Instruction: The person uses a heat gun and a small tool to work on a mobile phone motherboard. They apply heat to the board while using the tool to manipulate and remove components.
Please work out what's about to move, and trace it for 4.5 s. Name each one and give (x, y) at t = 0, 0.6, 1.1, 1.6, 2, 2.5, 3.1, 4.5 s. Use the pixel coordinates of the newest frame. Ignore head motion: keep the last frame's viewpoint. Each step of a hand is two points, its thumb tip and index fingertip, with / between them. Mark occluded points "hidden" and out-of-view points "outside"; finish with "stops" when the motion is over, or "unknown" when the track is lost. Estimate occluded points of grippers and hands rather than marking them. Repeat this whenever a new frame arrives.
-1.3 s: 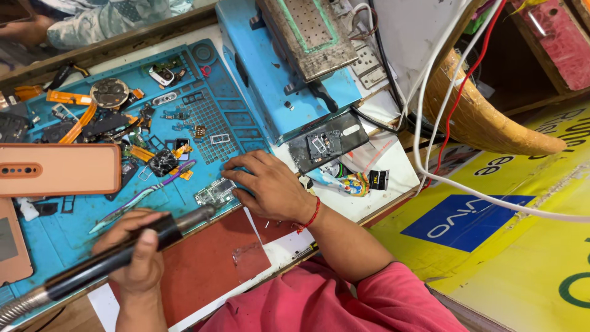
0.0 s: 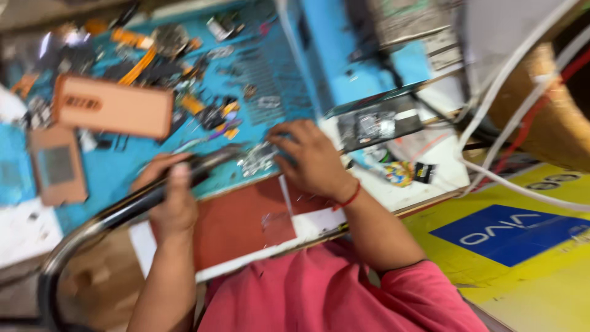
black heat gun with hose: (152, 195) (174, 200) (165, 198) (161, 201) (169, 203) (155, 200) (153, 198) (145, 124)
left hand: (183, 170)/(183, 161) (203, 177)/(205, 169) (198, 177)/(197, 167) (197, 178)/(197, 167) (201, 182)/(202, 172) (191, 174)/(195, 165) (190, 172)/(193, 164) (156, 95)/(153, 88)

